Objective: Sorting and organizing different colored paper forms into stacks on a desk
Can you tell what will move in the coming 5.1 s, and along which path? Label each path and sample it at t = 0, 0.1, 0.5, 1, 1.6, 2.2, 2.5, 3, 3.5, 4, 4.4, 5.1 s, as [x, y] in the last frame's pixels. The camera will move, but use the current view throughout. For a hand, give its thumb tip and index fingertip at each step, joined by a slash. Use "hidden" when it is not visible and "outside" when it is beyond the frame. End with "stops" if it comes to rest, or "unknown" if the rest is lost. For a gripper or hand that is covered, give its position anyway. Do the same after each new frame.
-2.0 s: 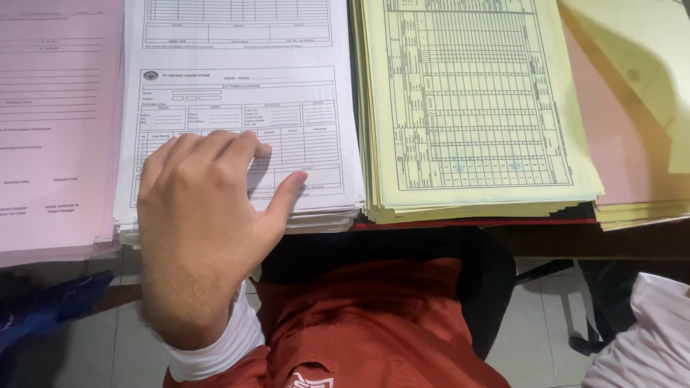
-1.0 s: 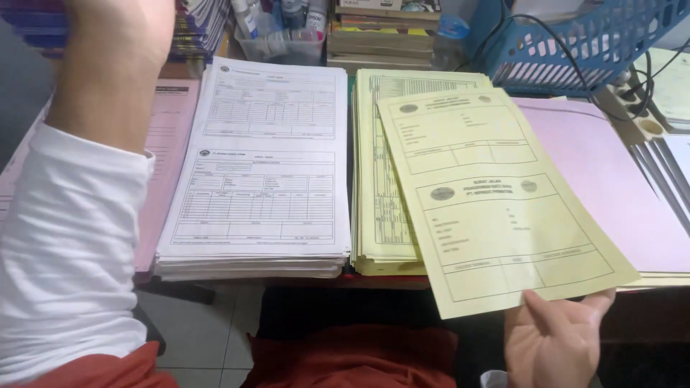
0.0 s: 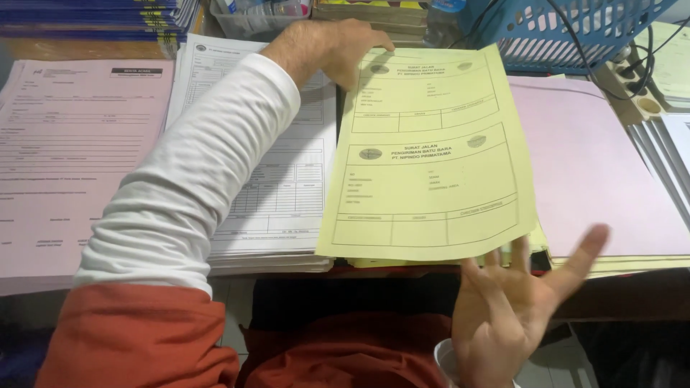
yellow Surat Jalan delivery form: [429, 149] [399, 154] [367, 156] [409, 146] [430, 143] [432, 141] [433, 141] [432, 139] [426, 138] stops
left hand: [350, 83]/[393, 48] [352, 82]/[391, 55] [373, 91]/[382, 68] [387, 84]/[387, 44] [390, 84]/[381, 46] [414, 80]/[388, 44] [403, 87]/[379, 63] [419, 79]/[397, 35] [428, 261]/[421, 232] [410, 273]/[424, 224] [407, 290]/[412, 229] [425, 277]/[407, 229]
right hand: [464, 271]/[616, 245] [475, 273]/[623, 294] [362, 277]/[346, 253] [499, 223]/[487, 215] [493, 247]/[502, 215] [471, 245]/[501, 213] [495, 242]/[502, 222] [466, 243]/[477, 227] [465, 217]/[464, 220] [430, 198]/[417, 156] [413, 131]/[408, 110] [544, 228]/[553, 201]

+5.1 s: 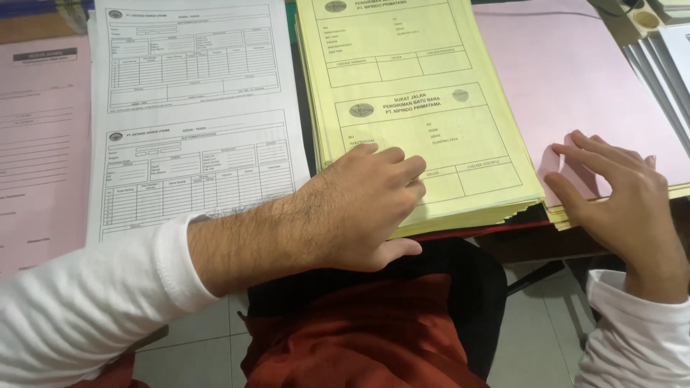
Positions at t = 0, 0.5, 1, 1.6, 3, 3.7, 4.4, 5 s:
pink form with black smudges: [571, 86] [594, 97] [585, 93] [592, 88] [602, 116] [390, 141] [55, 220] [2, 211]
left hand: [422, 256]/[396, 204] [414, 256]/[403, 195] [413, 257]/[402, 199] [413, 259]/[394, 204] [407, 258]/[387, 207] [332, 257]/[336, 264] outside outside
right hand: [546, 181]/[554, 149] [581, 178]/[589, 141] [562, 177]/[571, 153] [651, 151]/[660, 139] outside [480, 222]/[513, 151] [210, 310]/[159, 242] [65, 365]/outside

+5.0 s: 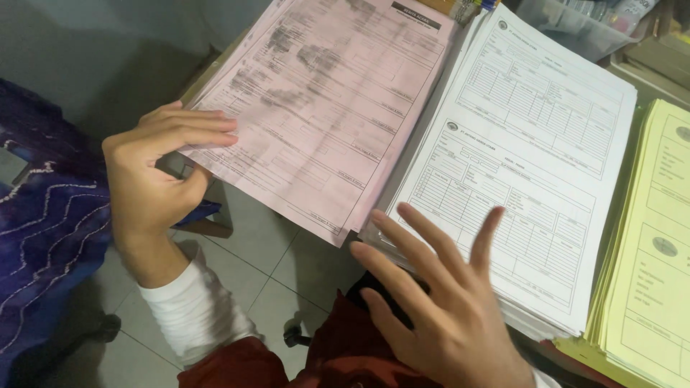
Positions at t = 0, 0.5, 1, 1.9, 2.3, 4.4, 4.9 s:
pink form with black smudges: [313, 108] [324, 102] [330, 102] [293, 82] stops
left hand: [194, 156]/[232, 142] [187, 187]/[174, 115] [191, 144]/[186, 118] [263, 156]/[236, 117] outside/[623, 379] outside/[661, 374] outside/[660, 373]
right hand: [359, 286]/[358, 242] [320, 224]/[321, 203] [326, 221]/[323, 194] [634, 342]/[679, 313] outside unknown

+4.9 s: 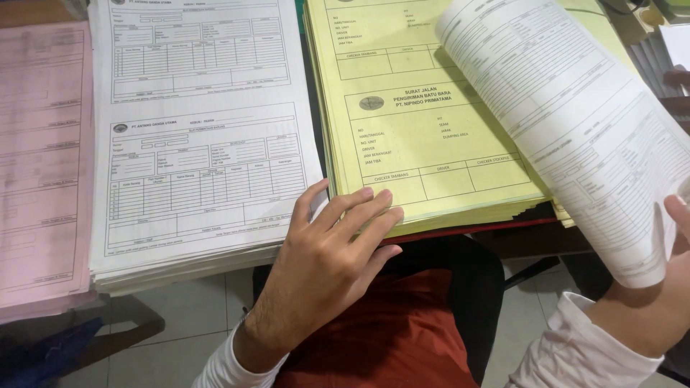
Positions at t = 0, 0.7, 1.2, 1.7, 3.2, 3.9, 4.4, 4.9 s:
white printed form: hidden [551, 131] [426, 125] [223, 142] [204, 127] stops
yellow form with column tables: [615, 59] [615, 59] [615, 59] [615, 59] [615, 59] [586, 99] [595, 89] [629, 106]
left hand: [395, 245]/[397, 216] [398, 251]/[400, 207] [367, 230]/[370, 236] [146, 247]/[154, 234] [131, 259]/[91, 241] [273, 228]/[244, 243] [343, 238]/[329, 237] [322, 237]/[305, 213]

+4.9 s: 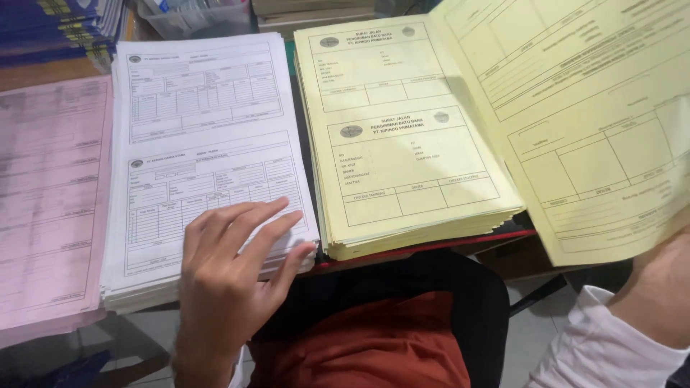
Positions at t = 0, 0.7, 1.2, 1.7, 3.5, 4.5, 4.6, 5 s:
yellow form with column tables: [588, 119] [462, 139] [504, 129] [457, 143] [399, 114] [393, 120] [392, 119] [395, 110]
left hand: [313, 239]/[297, 218] [374, 257]/[410, 193] [462, 197]/[436, 212] [393, 199]/[390, 208] [347, 6]/[343, 13] [338, 58]/[339, 28] stops
right hand: outside/[689, 155] [546, 203]/[624, 156] [622, 234]/[681, 161] [511, 189]/[501, 145] [374, 172]/[357, 174] [438, 217]/[460, 166] [442, 216]/[463, 167] [456, 201]/[481, 157]

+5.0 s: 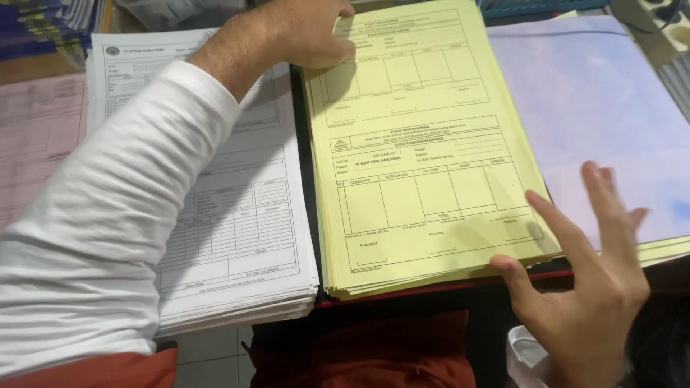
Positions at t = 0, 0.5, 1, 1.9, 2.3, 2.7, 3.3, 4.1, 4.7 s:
yellow form with column tables: [415, 131] [417, 131] [434, 144] stops
pink sheet with blue stain: [593, 124] [593, 124] [593, 124] [603, 126] [605, 126] [609, 128] [671, 130] [533, 124] [398, 214]
left hand: [349, 53]/[348, 23] [355, 57]/[347, 30] [398, 79]/[397, 27] [434, 288]/[441, 246] [432, 286]/[440, 247] [426, 288]/[430, 252] [420, 300]/[441, 252] [495, 382]/[514, 237] outside
right hand: [491, 260]/[525, 203] [464, 291]/[485, 219] [454, 277]/[473, 217] [594, 230]/[609, 195] [581, 242]/[598, 212] [605, 237]/[612, 204] outside [620, 278]/[687, 200] [433, 336]/[632, 343]

